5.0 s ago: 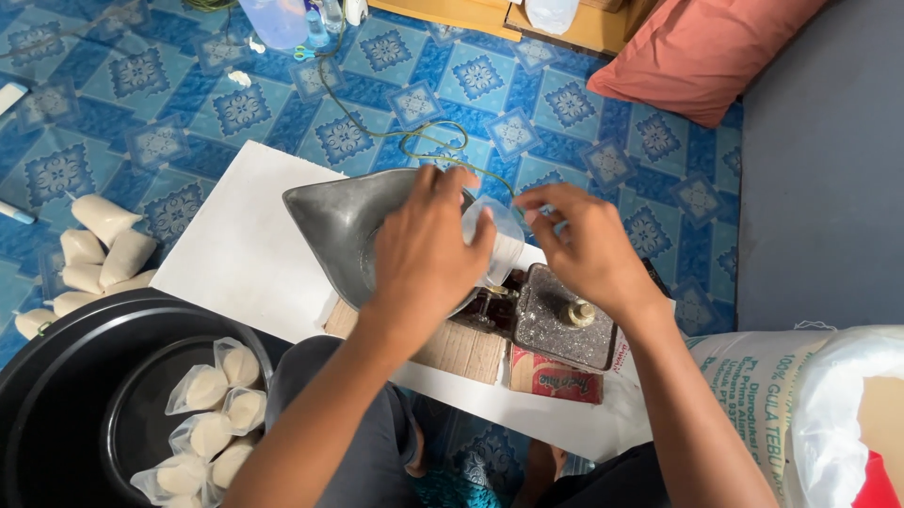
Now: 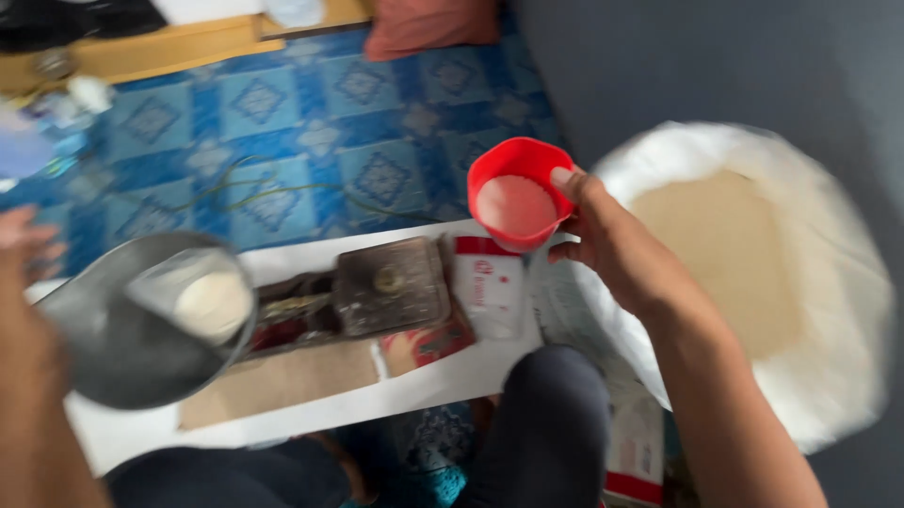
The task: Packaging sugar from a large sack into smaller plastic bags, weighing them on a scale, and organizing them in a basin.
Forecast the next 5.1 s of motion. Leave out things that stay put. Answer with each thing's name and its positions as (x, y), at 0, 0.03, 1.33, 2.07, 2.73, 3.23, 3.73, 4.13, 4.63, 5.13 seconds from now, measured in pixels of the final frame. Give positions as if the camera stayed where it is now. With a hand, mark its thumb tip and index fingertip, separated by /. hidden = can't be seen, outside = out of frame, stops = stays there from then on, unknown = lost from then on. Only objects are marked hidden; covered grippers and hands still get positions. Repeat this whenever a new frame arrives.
red plastic cup: (520, 193) (489, 197) (189, 241) (179, 239) (217, 230) (188, 238) (179, 237) (171, 239) (166, 239) (208, 229)
left hand: (8, 226)/(23, 207) (8, 226)/(23, 207) (106, 300)/(119, 291) (117, 300)/(127, 291) stops
right hand: (564, 174)/(522, 175) (530, 175)/(489, 174) (190, 263)/(185, 191) (189, 282)/(170, 202) (220, 238)/(222, 180) (203, 274)/(180, 198) (193, 281)/(169, 204) (181, 285)/(167, 208) (175, 285)/(161, 209) (212, 239)/(213, 177)

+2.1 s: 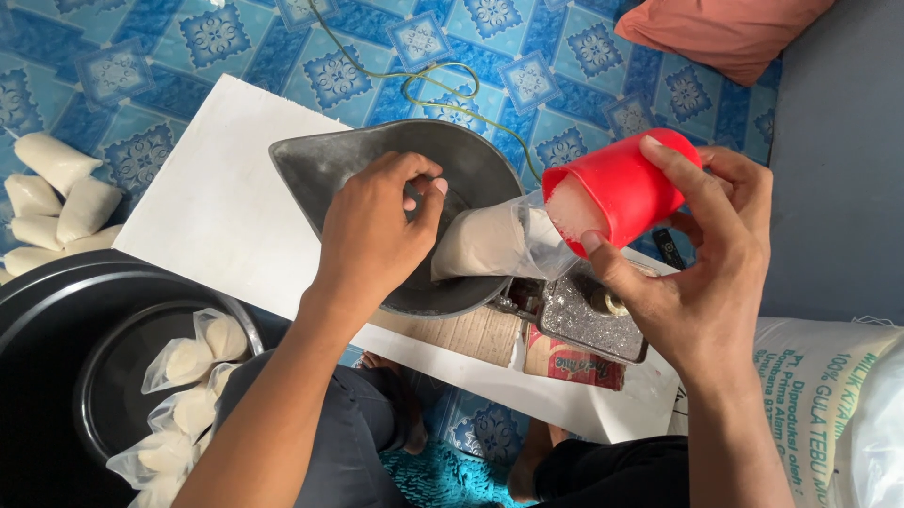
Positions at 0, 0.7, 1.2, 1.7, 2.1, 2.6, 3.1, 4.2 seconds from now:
right hand: (589, 237)/(652, 147) (646, 209)/(680, 145) (603, 236)/(664, 149) (589, 237)/(655, 151) (582, 237)/(650, 154) (579, 234)/(646, 153) (640, 206)/(684, 138) (575, 247)/(640, 159)

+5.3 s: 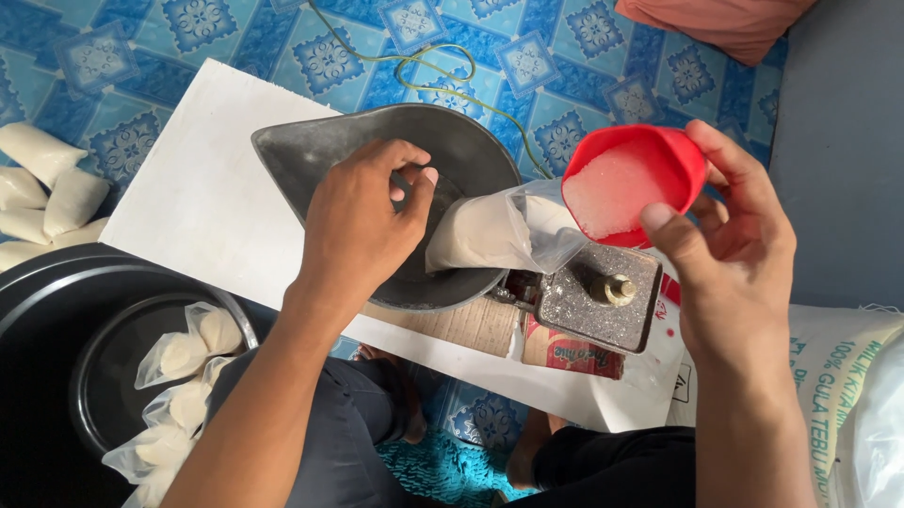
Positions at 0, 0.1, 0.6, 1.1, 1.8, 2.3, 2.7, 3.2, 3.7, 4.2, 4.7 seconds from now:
red plastic cup: (633, 185) (634, 184) (617, 181) (613, 179) (668, 183) (642, 199) (628, 195) (626, 193) (628, 191) (648, 192) (622, 187)
right hand: (654, 212)/(696, 132) (639, 214)/(694, 134) (583, 244)/(657, 150) (578, 245)/(648, 153) (678, 204)/(729, 139) (602, 232)/(683, 152) (572, 236)/(665, 154) (565, 237)/(658, 153) (585, 227)/(670, 147) (645, 216)/(706, 144) (569, 244)/(655, 156)

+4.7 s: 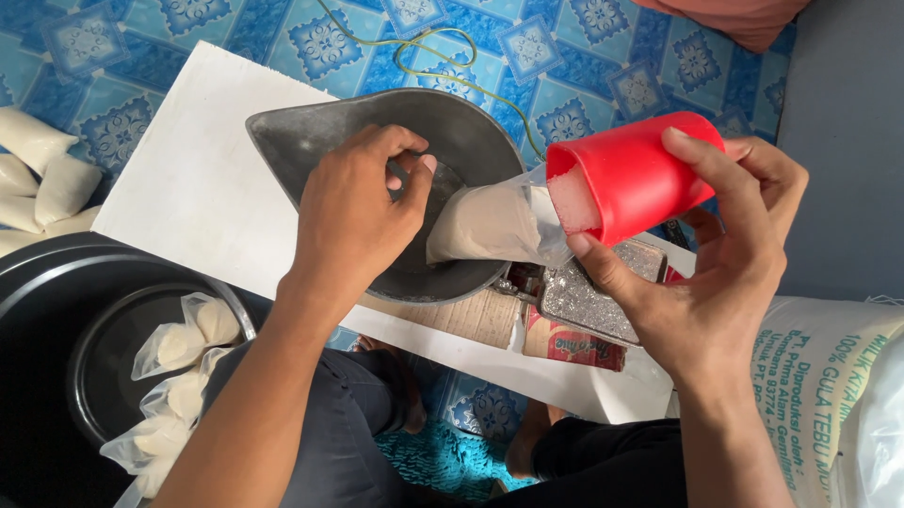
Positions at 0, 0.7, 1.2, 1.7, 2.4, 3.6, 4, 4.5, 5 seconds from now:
right hand: (576, 237)/(669, 144) (570, 233)/(664, 144) (676, 198)/(701, 132) (660, 209)/(719, 129) (570, 234)/(665, 145) (674, 210)/(718, 129) (588, 237)/(680, 140) (564, 240)/(656, 151) (678, 199)/(699, 132)

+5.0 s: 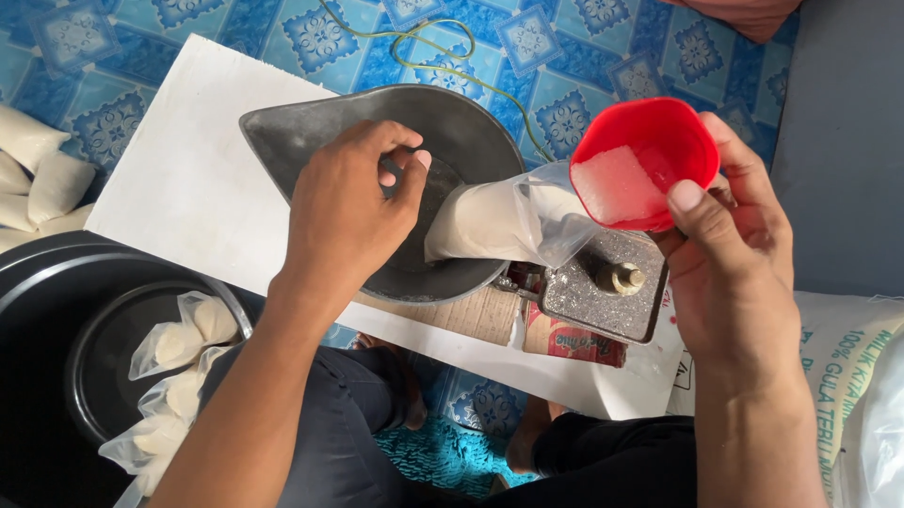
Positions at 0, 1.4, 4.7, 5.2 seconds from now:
red plastic cup: (644, 164) (653, 164) outside outside
right hand: (680, 195)/(703, 125) (695, 192)/(701, 119) outside outside

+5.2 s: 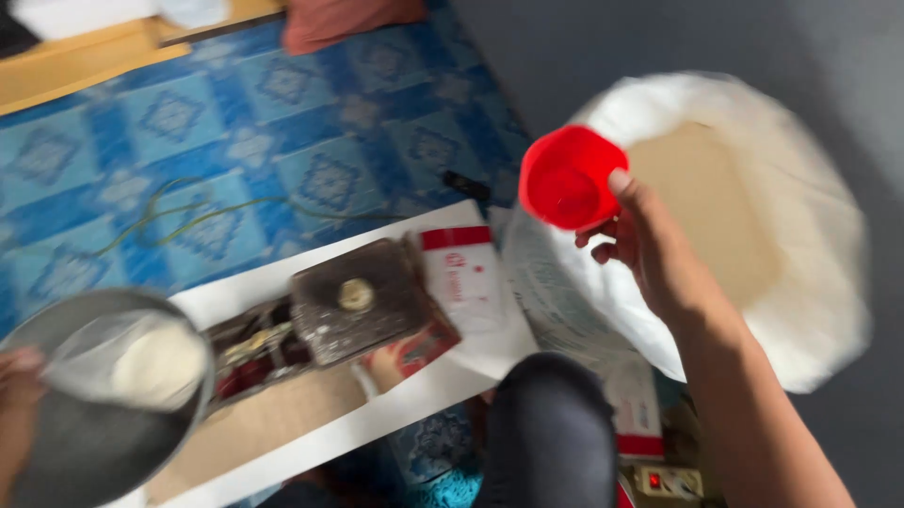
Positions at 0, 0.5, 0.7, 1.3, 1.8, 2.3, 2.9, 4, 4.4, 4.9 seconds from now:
red plastic cup: (572, 178) (150, 277) (142, 280) (92, 323) (99, 328) (95, 347) (128, 326) (150, 250) (178, 247) (185, 246)
small clear plastic bag of sugar: (134, 361) (134, 361) (134, 361) (138, 372) (140, 376) (142, 380) (144, 366) (63, 386) (103, 366) (79, 373)
left hand: (30, 364)/(34, 358) (40, 392)/(59, 379) (56, 391)/(66, 377) (119, 403)/(90, 367) (171, 402)/(118, 379) (177, 394)/(118, 382) (177, 395)/(115, 383) (10, 366)/(28, 345) (67, 336)/(76, 337) (47, 342)/(48, 343)
right hand: (619, 178)/(574, 195) (154, 270)/(179, 247) (138, 277)/(163, 237) (135, 383)/(80, 284) (136, 378)/(85, 292) (120, 397)/(82, 307) (107, 333)/(139, 264) (136, 241)/(169, 208) (170, 237)/(196, 209) (178, 234)/(202, 206)

